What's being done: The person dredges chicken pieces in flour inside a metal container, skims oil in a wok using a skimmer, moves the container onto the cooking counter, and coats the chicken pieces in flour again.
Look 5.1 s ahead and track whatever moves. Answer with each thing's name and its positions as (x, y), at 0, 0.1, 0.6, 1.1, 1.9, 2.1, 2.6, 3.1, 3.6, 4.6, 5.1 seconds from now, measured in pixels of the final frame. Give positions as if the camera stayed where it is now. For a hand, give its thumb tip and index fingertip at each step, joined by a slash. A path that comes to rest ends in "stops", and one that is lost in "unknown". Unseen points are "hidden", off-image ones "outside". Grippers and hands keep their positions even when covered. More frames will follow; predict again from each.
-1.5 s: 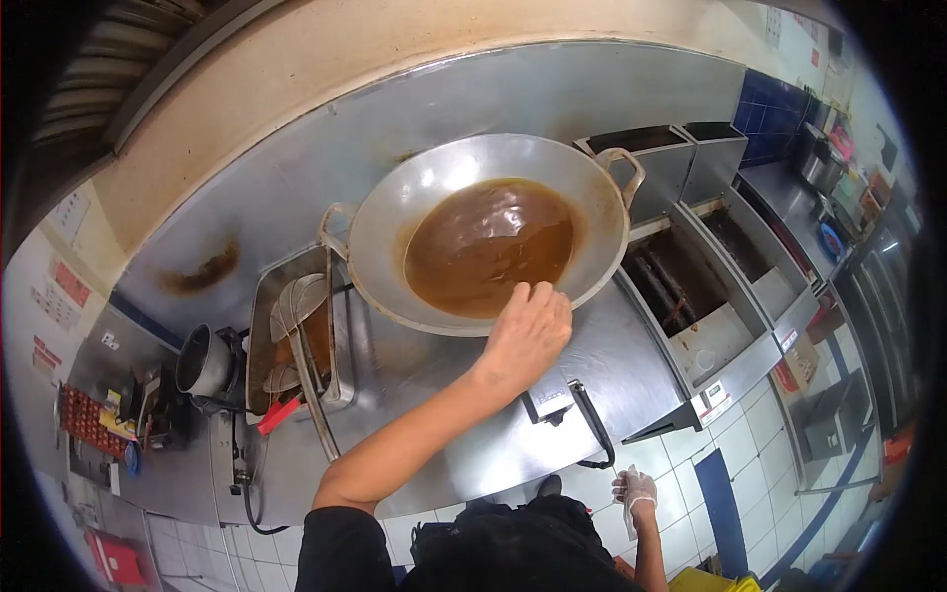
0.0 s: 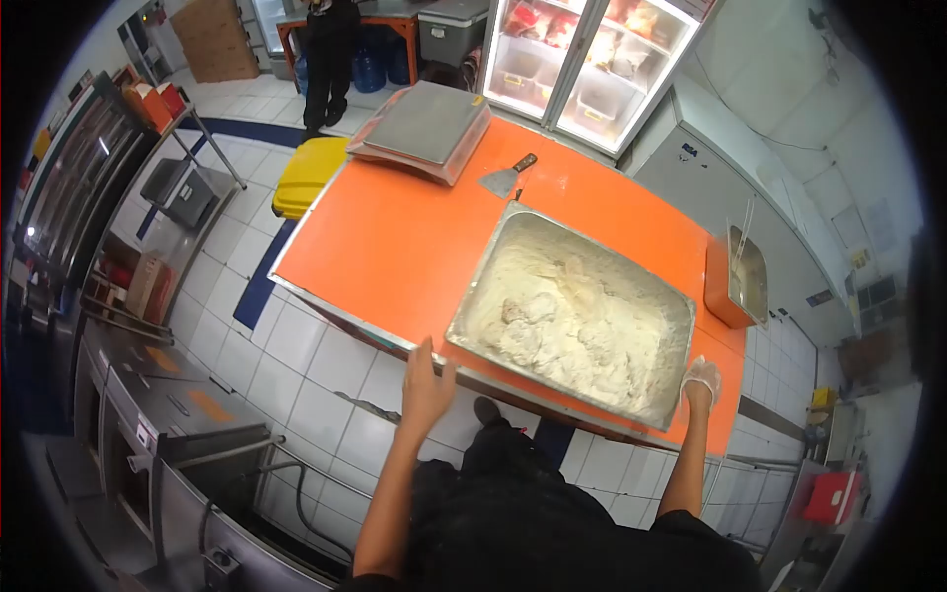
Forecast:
rectangular metal container of flour: (574, 318) (578, 314) (542, 336) (487, 449) (485, 477) (499, 484) stops
left hand: (450, 361)/(432, 341) (462, 320)/(450, 311) (417, 416)/(420, 416) (628, 560)/(623, 557) (676, 469)/(674, 472) (654, 517)/(663, 527) (544, 546)/(551, 537) (512, 516)/(502, 518) (533, 552)/(498, 542) (549, 569)/(546, 567) (550, 502)/(561, 518)
right hand: (701, 354)/(702, 362) (697, 353)/(694, 366) (678, 267)/(670, 278) (349, 256)/(346, 254) (384, 527)/(361, 540) (457, 523)/(446, 520) (465, 528)/(450, 515) (530, 486)/(523, 508) (553, 471)/(549, 487) (530, 486)/(532, 509) (536, 490)/(523, 509)

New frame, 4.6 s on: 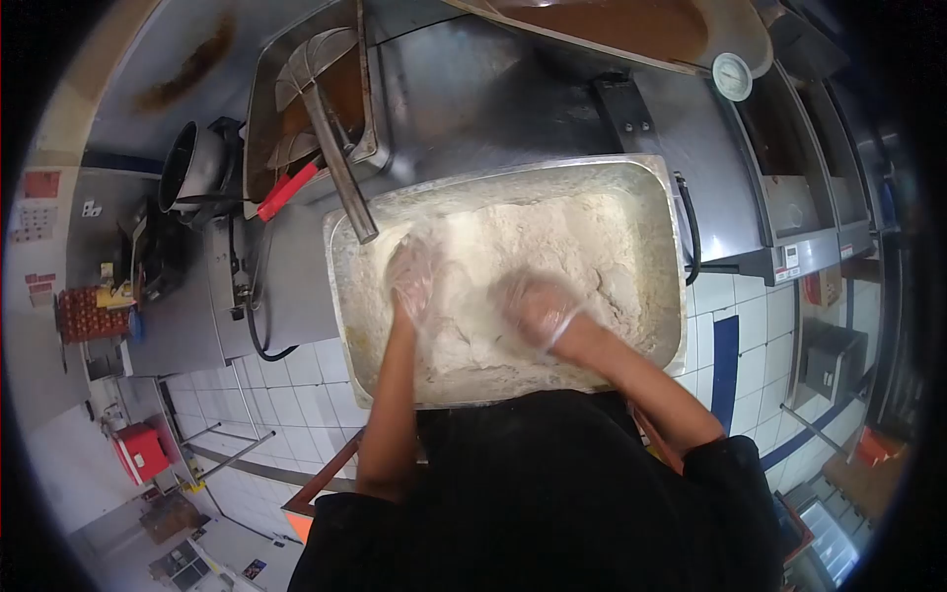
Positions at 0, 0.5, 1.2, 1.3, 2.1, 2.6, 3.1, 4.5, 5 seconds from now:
left hand: (440, 233)/(427, 224) (455, 290)/(431, 275) (415, 284)/(415, 274) (427, 282)/(415, 265) (478, 275)/(452, 262) (473, 270)/(479, 277) (481, 265)/(483, 259) (442, 273)/(424, 261) (500, 265)/(484, 264)
right hand: (511, 315)/(492, 290) (476, 297)/(474, 270) (489, 303)/(494, 282) (512, 279)/(513, 248) (504, 286)/(488, 253) (529, 302)/(530, 289) (511, 257)/(510, 223) (552, 280)/(549, 259) (516, 263)/(517, 254)

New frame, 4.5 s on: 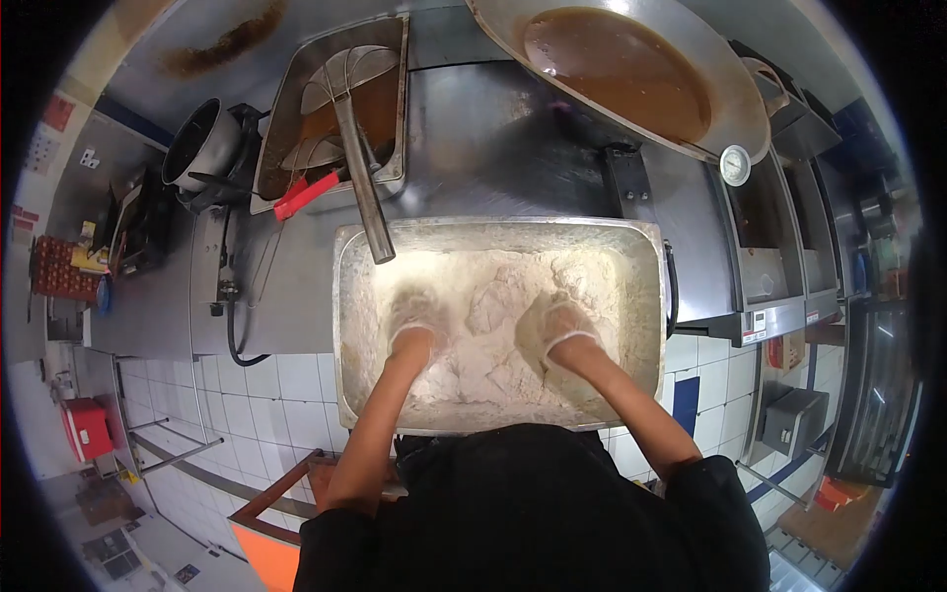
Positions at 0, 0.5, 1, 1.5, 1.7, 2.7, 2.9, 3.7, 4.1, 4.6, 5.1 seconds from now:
long floured chicken piece: hidden hidden hidden hidden hidden (445, 283) (408, 297) stops
thick floured chicken piece: (497, 300) (501, 296) hidden hidden hidden hidden hidden (477, 301) stops
left hand: (444, 305)/(426, 291) (497, 306)/(480, 303) (442, 302)/(437, 289) (434, 304)/(427, 286) (442, 299)/(433, 285) (459, 292)/(425, 274) (419, 295)/(399, 279) (431, 384)/(429, 358) (435, 382)/(423, 359) (429, 379)/(416, 371) (418, 347)/(414, 349)
right hand: (545, 326)/(543, 306) (513, 305)/(514, 298) (485, 317)/(499, 265) (500, 345)/(483, 319) (509, 348)/(508, 334) (488, 316)/(483, 290) (461, 336)/(446, 309) (482, 368)/(489, 344) (482, 356)/(476, 332) (436, 393)/(438, 387) (442, 386)/(449, 366)

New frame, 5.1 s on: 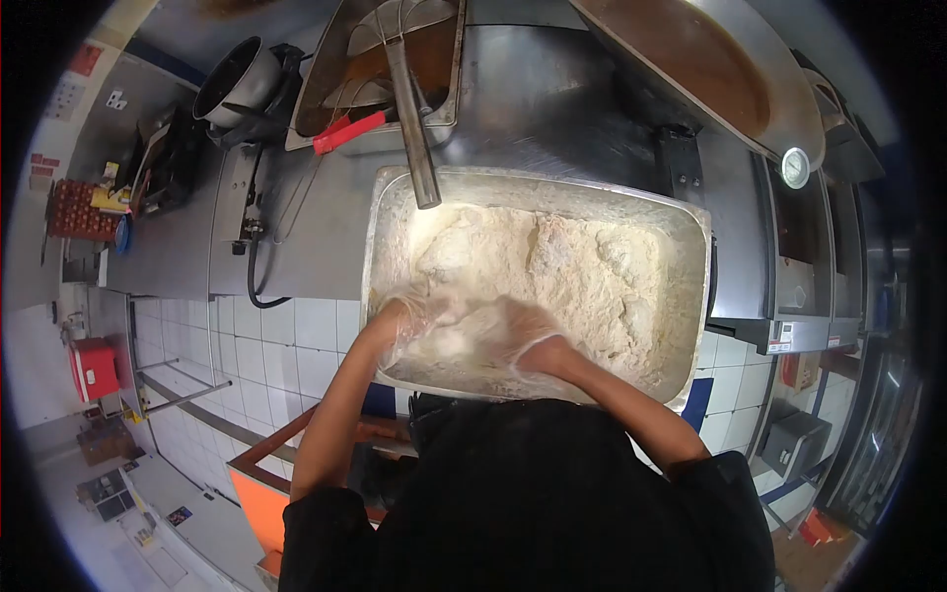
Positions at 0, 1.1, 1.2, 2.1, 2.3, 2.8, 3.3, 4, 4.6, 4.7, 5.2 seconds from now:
small floured chicken piece: (451, 337) (459, 286) (449, 281) (435, 290) stops
flat floured chicken piece: hidden hidden hidden hidden hidden (548, 258) (529, 247) (526, 237) stops
left hand: (452, 302)/(446, 304) (482, 297)/(470, 293) (454, 300)/(436, 290) (494, 317)/(495, 310) (509, 266)/(505, 254) (551, 273)/(536, 233) (542, 279)/(527, 239) (493, 321)/(495, 313) (543, 261)/(520, 237) (548, 268)/(518, 233) (535, 225)/(512, 210)
right hand: (476, 346)/(484, 326) (513, 310)/(514, 286) (545, 267)/(547, 238) (509, 315)/(507, 291) (546, 273)/(541, 243) (569, 279)/(570, 261) (582, 281)/(580, 259) (541, 317)/(548, 293) (575, 286)/(584, 261) (574, 293)/(586, 267) (570, 271)/(578, 250)

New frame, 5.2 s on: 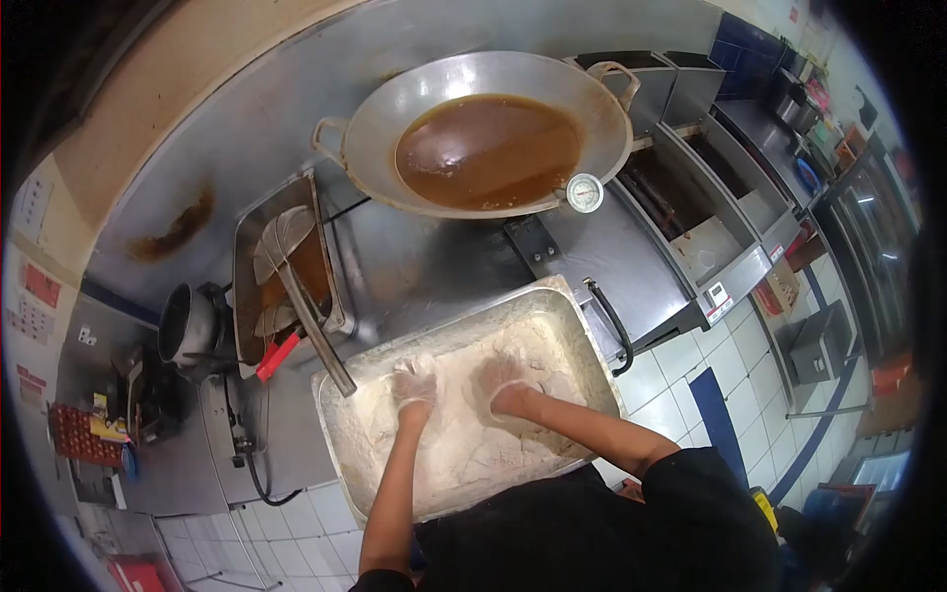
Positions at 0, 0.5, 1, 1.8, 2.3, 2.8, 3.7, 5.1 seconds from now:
floured chicken piece: hidden hidden (477, 439) (477, 440) (441, 413) stops
left hand: (433, 369)/(415, 365) (488, 453)/(469, 443) (490, 449)/(480, 444) (484, 468)/(470, 447) (441, 445)/(421, 428) (478, 451)/(473, 452) (435, 421)/(429, 414) (516, 452)/(520, 446)
right hand: (482, 386)/(482, 366) (506, 448)/(504, 434) (501, 452)/(493, 432) (492, 434)/(488, 422) (498, 425)/(490, 405) (487, 453)/(487, 442) (474, 401)/(473, 392) (540, 431)/(558, 424)

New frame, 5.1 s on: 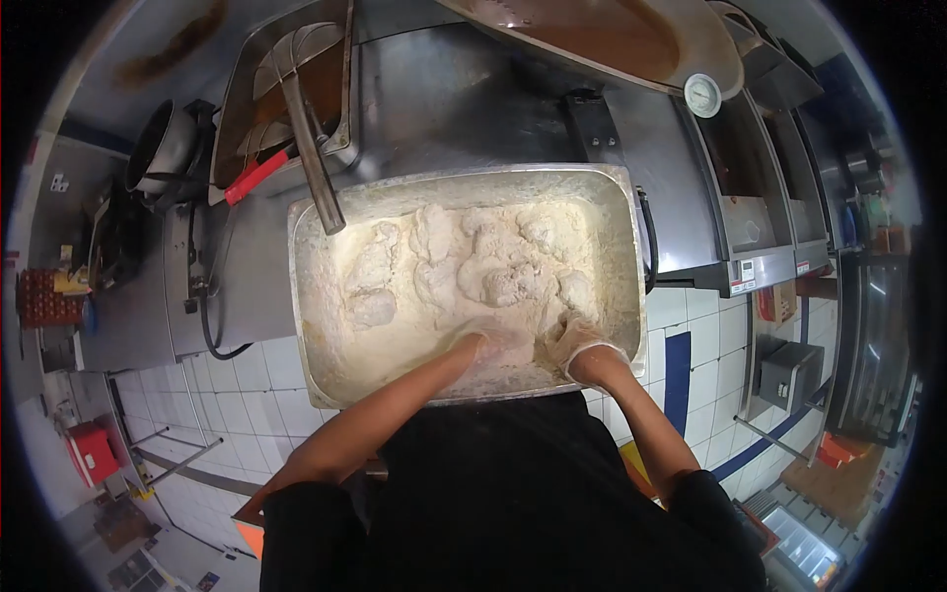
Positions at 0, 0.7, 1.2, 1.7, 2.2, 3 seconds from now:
left hand: (503, 347)/(508, 341) (530, 296)/(516, 266) (507, 320)/(493, 288) (494, 326)/(473, 314) (430, 355)/(436, 346) (491, 340)/(490, 322)
right hand: (549, 334)/(567, 332) (576, 304)/(579, 305) (533, 304)/(535, 291) (533, 315)/(532, 304) (526, 330)/(528, 315) (518, 333)/(526, 319)

